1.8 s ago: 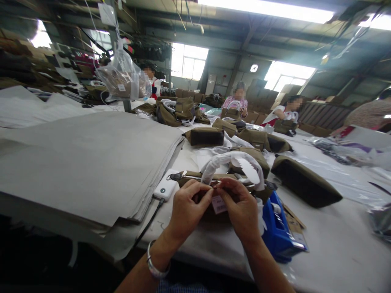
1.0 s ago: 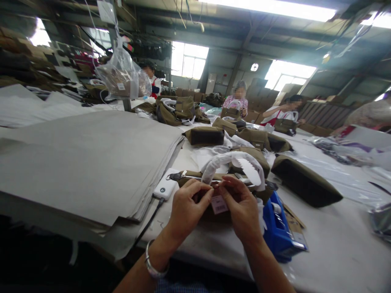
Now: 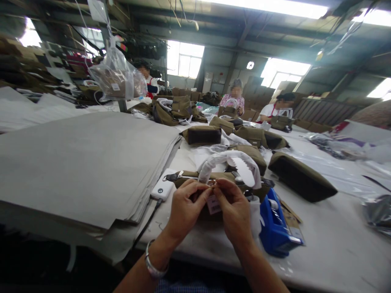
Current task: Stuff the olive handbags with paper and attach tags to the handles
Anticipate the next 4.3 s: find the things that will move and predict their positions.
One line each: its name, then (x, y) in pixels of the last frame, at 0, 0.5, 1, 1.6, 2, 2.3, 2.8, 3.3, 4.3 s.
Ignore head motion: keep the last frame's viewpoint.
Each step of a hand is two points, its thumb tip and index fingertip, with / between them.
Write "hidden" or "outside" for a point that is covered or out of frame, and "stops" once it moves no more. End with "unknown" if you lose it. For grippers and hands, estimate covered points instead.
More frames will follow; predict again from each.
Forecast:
olive handbag with white-wrapped handles: (215, 199) (214, 199) (218, 196) (213, 194) (211, 191) (207, 187) (205, 189) (205, 191) hidden
brown hang tag with barcode label: (213, 202) (213, 203) (213, 202) (211, 198) (202, 169) (198, 168) (200, 168) (197, 169) hidden
left hand: (211, 191)/(213, 192) (211, 191)/(213, 193) (198, 189)/(197, 183) (181, 180)/(177, 171) (195, 186)/(193, 174) (192, 188)/(191, 174) (190, 187)/(191, 176) (209, 182)/(211, 175) (257, 141)/(258, 120)
right hand: (214, 188)/(216, 182) (214, 188)/(214, 183) (240, 193)/(240, 186) (254, 184)/(247, 182) (248, 154)/(247, 141) (204, 165)/(206, 155) (209, 162)/(212, 154) (224, 174)/(226, 163) unknown

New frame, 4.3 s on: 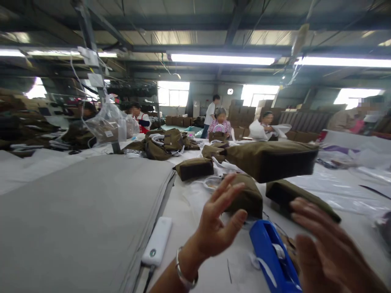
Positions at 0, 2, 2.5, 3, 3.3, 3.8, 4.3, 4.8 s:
olive handbag with leopard-print scarf: (173, 140) (173, 140) (173, 140) (188, 142) (192, 145) (192, 145) (196, 145) (200, 137)
olive handbag with dark base: (156, 149) (159, 155) (160, 154) (174, 155) (176, 156) stops

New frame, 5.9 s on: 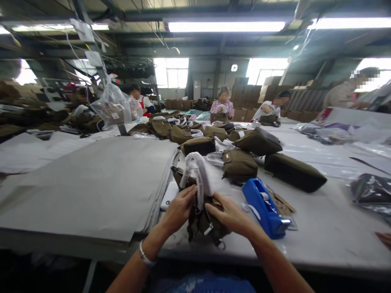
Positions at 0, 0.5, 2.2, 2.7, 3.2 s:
olive handbag with leopard-print scarf: (200, 210) (215, 197) (205, 202) (204, 208) (195, 213)
left hand: (194, 199)/(201, 188) (202, 201)/(204, 194) (199, 206)/(203, 213) unknown
right hand: (207, 207)/(202, 192) (228, 191)/(222, 178) (209, 213)/(199, 206) (209, 203)/(200, 205) (210, 204)/(196, 202)

